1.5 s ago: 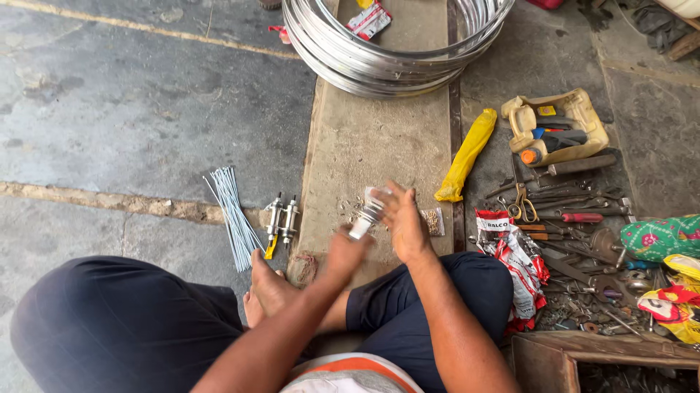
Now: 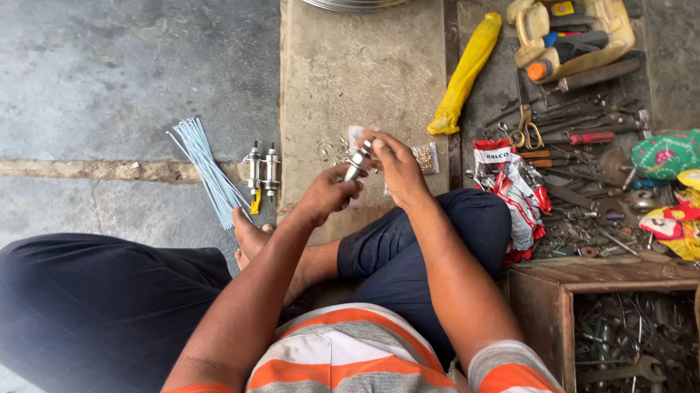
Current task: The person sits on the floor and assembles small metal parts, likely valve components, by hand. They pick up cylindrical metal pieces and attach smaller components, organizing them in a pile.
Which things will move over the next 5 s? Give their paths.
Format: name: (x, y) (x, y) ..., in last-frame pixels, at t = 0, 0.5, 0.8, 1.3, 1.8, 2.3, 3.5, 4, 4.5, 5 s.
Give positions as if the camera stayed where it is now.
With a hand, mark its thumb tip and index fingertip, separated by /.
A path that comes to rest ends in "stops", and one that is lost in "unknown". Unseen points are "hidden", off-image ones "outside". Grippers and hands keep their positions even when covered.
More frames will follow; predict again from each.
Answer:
silver bicycle wheel hub: (357, 165) (328, 147) (359, 162) (304, 136) (233, 155) hidden (237, 168) stops
red and white plastic packet: (528, 188) (528, 188) (528, 188) (528, 188) (545, 167) (557, 152) (373, 168) (361, 176) (370, 178) (363, 162)
left hand: (356, 183)/(361, 174) (346, 168)/(344, 159) (367, 174)/(366, 165) (314, 159)/(301, 151) (240, 164)/(228, 164) (254, 137)/(248, 132) (372, 207)/(361, 196) (353, 205)/(347, 195) (339, 202)/(353, 180) (351, 201)/(345, 184)
right hand: (378, 143)/(365, 140) (400, 126)/(378, 116) (406, 122)/(376, 115) (430, 127)/(403, 113) (552, 170)/(553, 162) (547, 168)/(563, 169) (374, 157)/(364, 145) (364, 164)/(350, 162) (369, 159)/(364, 158) (390, 152)/(398, 142)

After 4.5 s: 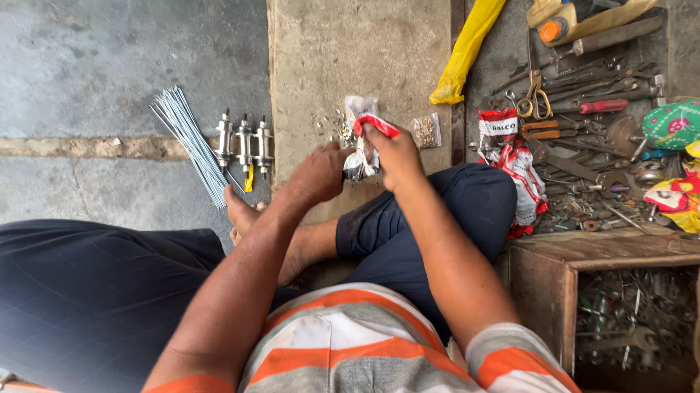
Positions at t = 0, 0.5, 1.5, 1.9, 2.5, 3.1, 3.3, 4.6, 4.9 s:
silver bicycle wheel hub: hidden hidden (463, 113) (412, 124) (411, 123) (366, 153) (323, 135) (334, 133) (345, 128)
red and white plastic packet: (366, 146) (359, 130) (344, 62) hidden hidden hidden hidden hidden hidden
left hand: (336, 174)/(350, 151) (347, 172)/(341, 155) (326, 101)/(307, 77) unknown
right hand: (366, 128)/(361, 127) (387, 117)/(395, 106) (505, 88)/(478, 91) (417, 89)/(399, 99) (428, 78)/(405, 83) (378, 121)/(363, 116) (399, 101)/(370, 104) (373, 107)/(375, 86) (342, 153)/(353, 132)

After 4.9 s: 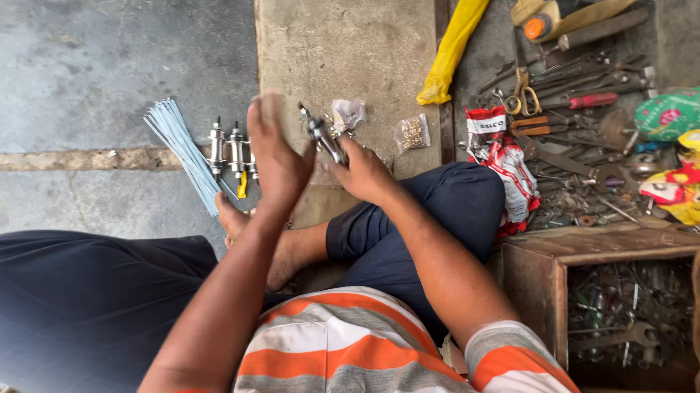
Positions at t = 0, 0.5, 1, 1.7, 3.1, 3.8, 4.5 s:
silver bicycle wheel hub: (325, 140) (335, 154) (302, 137) (300, 130) (219, 120) stops
red, white and yellow plastic packet: hidden hidden hidden hidden (443, 145) (360, 155) (368, 170)
left hand: (308, 138)/(287, 105) (336, 173)/(341, 162) (322, 158)/(321, 149) (289, 148)/(277, 135) (422, 169)/(418, 138) (354, 175)/(336, 158) (348, 180)/(344, 155)
right hand: (325, 163)/(336, 142) (353, 125)/(344, 124) (367, 114)/(353, 98) (366, 111)/(355, 96) (494, 98)/(460, 100) (382, 122)/(359, 124) (384, 115)/(371, 128)

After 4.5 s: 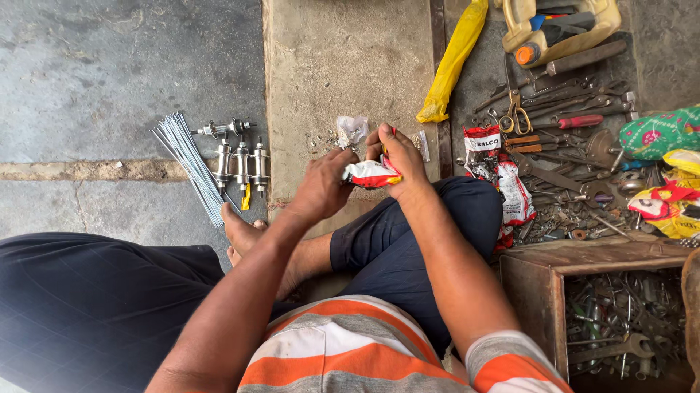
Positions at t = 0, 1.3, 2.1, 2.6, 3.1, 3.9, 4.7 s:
silver bicycle wheel hub: hidden hidden (402, 129) hidden hidden (349, 164) (315, 154)
red, white and yellow plastic packet: (372, 172) (344, 146) (366, 148) (319, 128) hidden hidden hidden
left hand: (353, 182)/(349, 158) (332, 176)/(326, 144) (352, 183)/(336, 147) (331, 149)/(303, 112) (322, 145)/(315, 134) (363, 178)/(349, 169) (331, 160)/(310, 155)
right hand: (387, 121)/(375, 133) (364, 161)/(361, 132) (427, 110)/(414, 116) (325, 148)/(324, 125) outside (344, 117)/(348, 115) (379, 99)/(355, 93)

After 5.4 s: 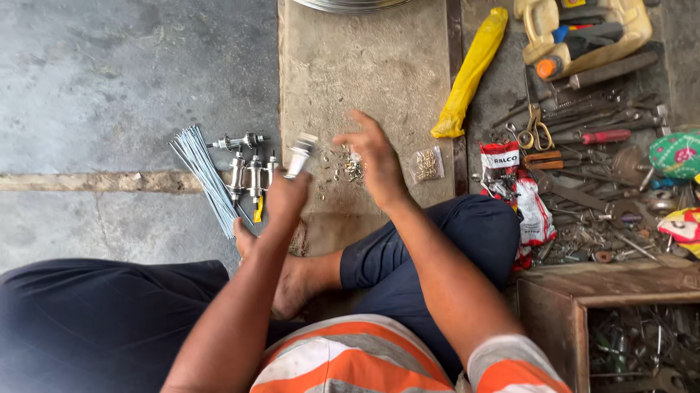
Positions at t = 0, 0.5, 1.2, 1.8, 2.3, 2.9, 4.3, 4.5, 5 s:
silver bicycle wheel hub: (297, 162) (327, 149) (332, 170) (315, 168) (290, 156) (303, 160) (312, 165) (321, 162) (327, 180)
left hand: (308, 174)/(294, 172) (325, 158)/(335, 155) (343, 184)/(341, 178) (323, 181)/(318, 172) (302, 166)/(298, 163) (311, 170)/(309, 166) (319, 176)/(317, 168) (328, 176)/(324, 165) (334, 200)/(323, 171)
right hand: (367, 140)/(354, 111) (335, 158)/(328, 159) (327, 135)/(312, 146) (369, 124)/(349, 118) (686, 177)/outside outside (664, 161)/(689, 155) (431, 140)/(438, 123) (337, 148)/(331, 150)

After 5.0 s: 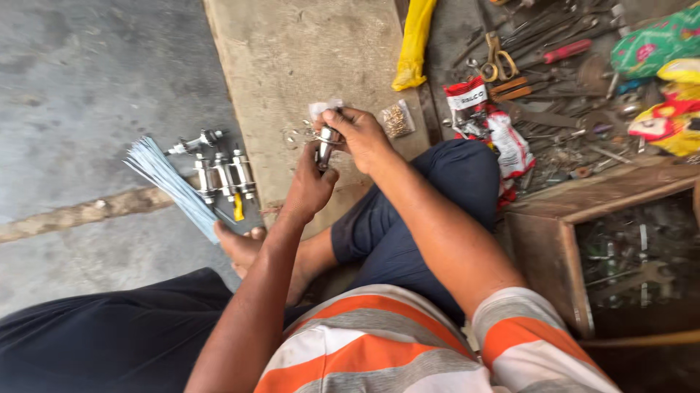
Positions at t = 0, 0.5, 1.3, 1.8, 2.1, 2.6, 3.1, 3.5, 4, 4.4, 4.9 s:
silver bicycle wheel hub: (326, 150) (264, 150) (250, 155) (241, 159) stops
red and white Ralco packet: (468, 103) (475, 102) (486, 101) (403, 92) (339, 130) (358, 129) (358, 127) (362, 128) (358, 112) (358, 127) (389, 113)
left hand: (336, 170)/(320, 141) (277, 168)/(277, 166) (253, 168)/(227, 156) (376, 159)/(357, 112) (369, 158)/(365, 155) (350, 158)/(338, 142) (343, 161)/(332, 140) (338, 158)/(327, 134) (342, 156)/(334, 135) (362, 164)/(347, 141) (385, 166)/(377, 155)
right hand: (332, 114)/(325, 118) (475, 91)/(483, 84) (491, 115)/(514, 94) (437, 83)/(475, 36) (381, 115)/(372, 99) (377, 105)/(368, 112) (383, 102)/(372, 111) (386, 101)/(376, 107) (421, 85)/(422, 81) (390, 103)/(379, 104) (436, 87)/(421, 88)

